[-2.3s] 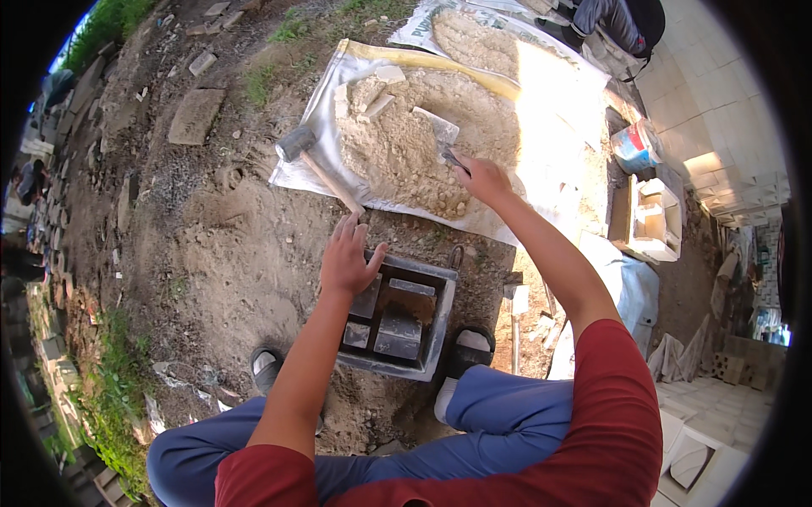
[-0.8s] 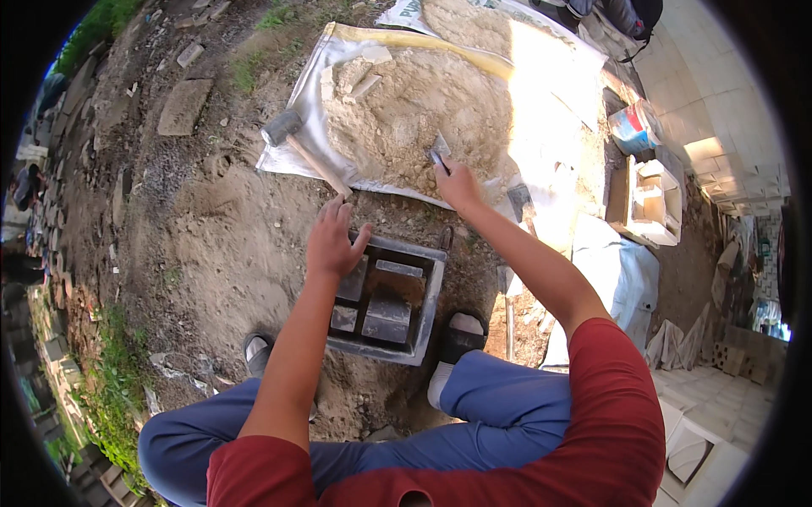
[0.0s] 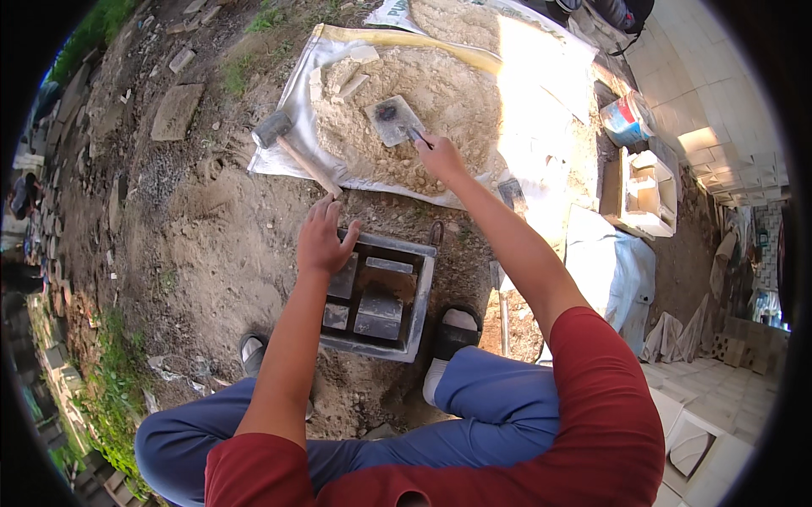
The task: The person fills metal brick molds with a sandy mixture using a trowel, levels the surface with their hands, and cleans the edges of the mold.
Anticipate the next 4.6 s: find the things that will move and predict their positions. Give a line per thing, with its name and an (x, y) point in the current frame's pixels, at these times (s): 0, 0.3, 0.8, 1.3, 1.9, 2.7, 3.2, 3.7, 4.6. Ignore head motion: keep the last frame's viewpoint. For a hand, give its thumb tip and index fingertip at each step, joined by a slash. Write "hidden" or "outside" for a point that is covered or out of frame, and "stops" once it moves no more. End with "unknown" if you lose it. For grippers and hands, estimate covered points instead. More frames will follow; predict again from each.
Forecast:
square-bladed metal trowel with dark handle: (402, 125) (428, 145) (453, 164) (425, 154) (423, 98) (453, 147) (445, 162) (434, 155) (423, 130)
right hand: (418, 141)/(422, 133) (450, 159)/(448, 149) (479, 174)/(477, 168) (436, 164)/(437, 159) (441, 139)/(441, 121) (481, 160)/(480, 152) (470, 173)/(469, 169) (448, 162)/(448, 155) (437, 149)/(440, 141)

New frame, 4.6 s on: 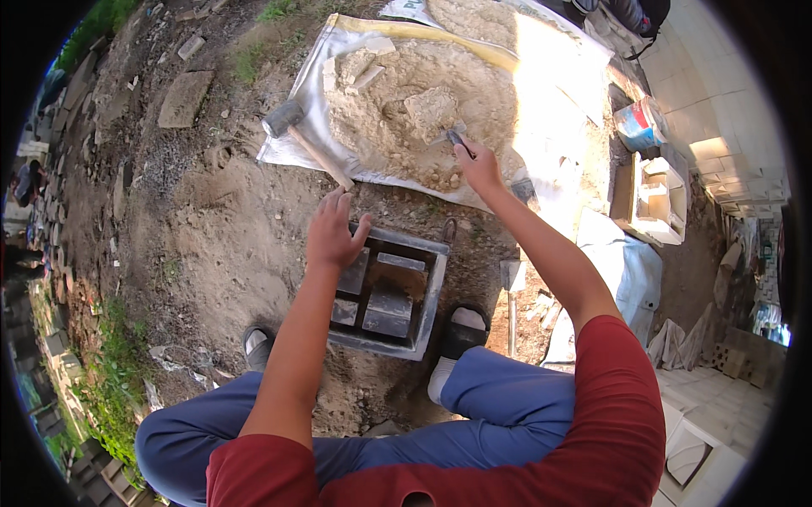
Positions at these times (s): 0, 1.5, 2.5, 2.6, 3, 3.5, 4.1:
square-bladed metal trowel with dark handle: (443, 125) (465, 143) (426, 306) (423, 307) (417, 316) (408, 323) (402, 322)
left hand: (367, 216)/(349, 197) (354, 211)/(350, 196) (314, 306)/(328, 277) (315, 314)/(322, 282) (343, 319)/(333, 287) (349, 320)/(344, 288) (356, 321)/(347, 289)
right hand: (456, 146)/(459, 138) (483, 161)/(481, 148) (483, 319)/(469, 296) (478, 319)/(465, 298) (464, 329)/(455, 308) (451, 334)/(443, 314) (439, 332)/(433, 312)

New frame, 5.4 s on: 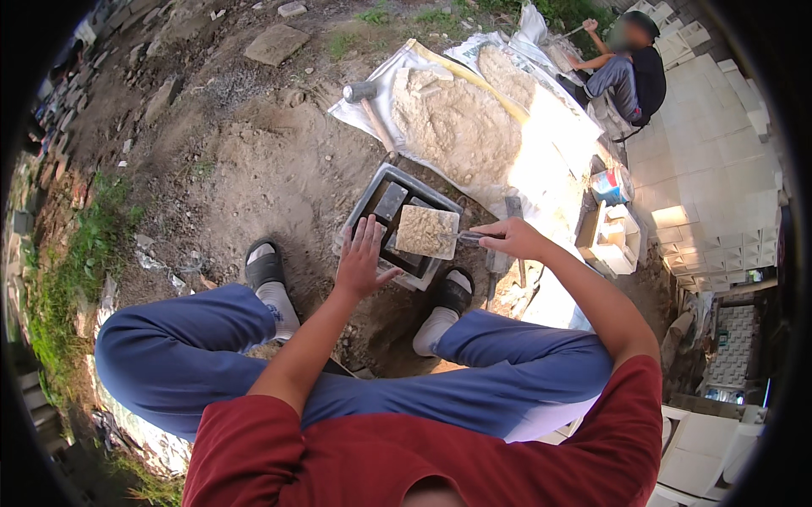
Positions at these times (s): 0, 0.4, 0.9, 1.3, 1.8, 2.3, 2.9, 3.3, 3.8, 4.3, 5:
square-bladed metal trowel with dark handle: (443, 234) (439, 233) (428, 221) (414, 222) (418, 228) (421, 226) (423, 225) (425, 226) (450, 203) (458, 193) (458, 196)
left hand: (401, 269)/(375, 221) (410, 274)/(379, 216) (417, 271)/(387, 213) stops
right hand: (482, 242)/(473, 232) (480, 236)/(471, 226) (460, 207)/(453, 197) (442, 200)/(432, 189) (443, 209)/(439, 197) (447, 202)/(449, 193) (448, 203)/(450, 194) (455, 204)/(452, 194) (482, 188)/(479, 176) (492, 185)/(489, 171) (491, 186)/(496, 177)

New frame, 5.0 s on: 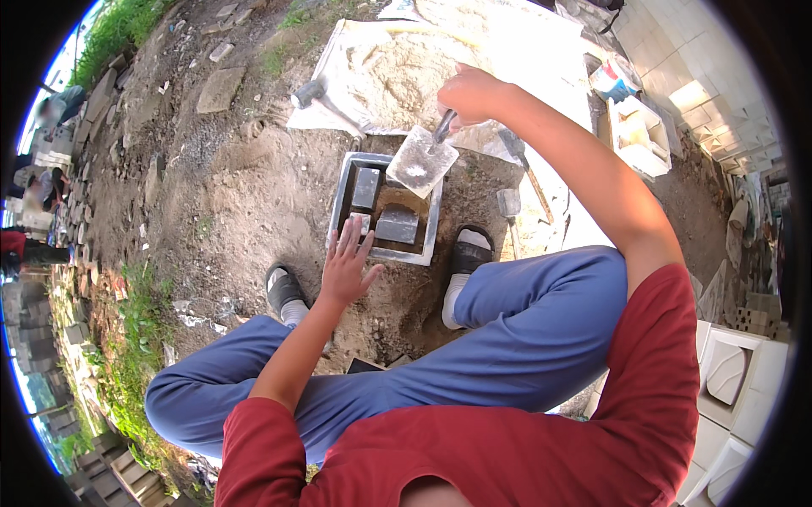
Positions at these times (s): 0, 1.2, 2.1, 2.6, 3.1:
square-bladed metal trowel with dark handle: (426, 155) (426, 157) (434, 152) (432, 137) (471, 113)
left hand: (384, 266)/(373, 232) (391, 247)/(370, 248) (407, 237)/(375, 218) (384, 247)/(369, 226) (380, 158)/(376, 147)
right hand: (458, 129)/(459, 117) (462, 127)/(455, 123) (465, 132)/(462, 120) (463, 123)/(472, 114) (493, 117)/(503, 123)

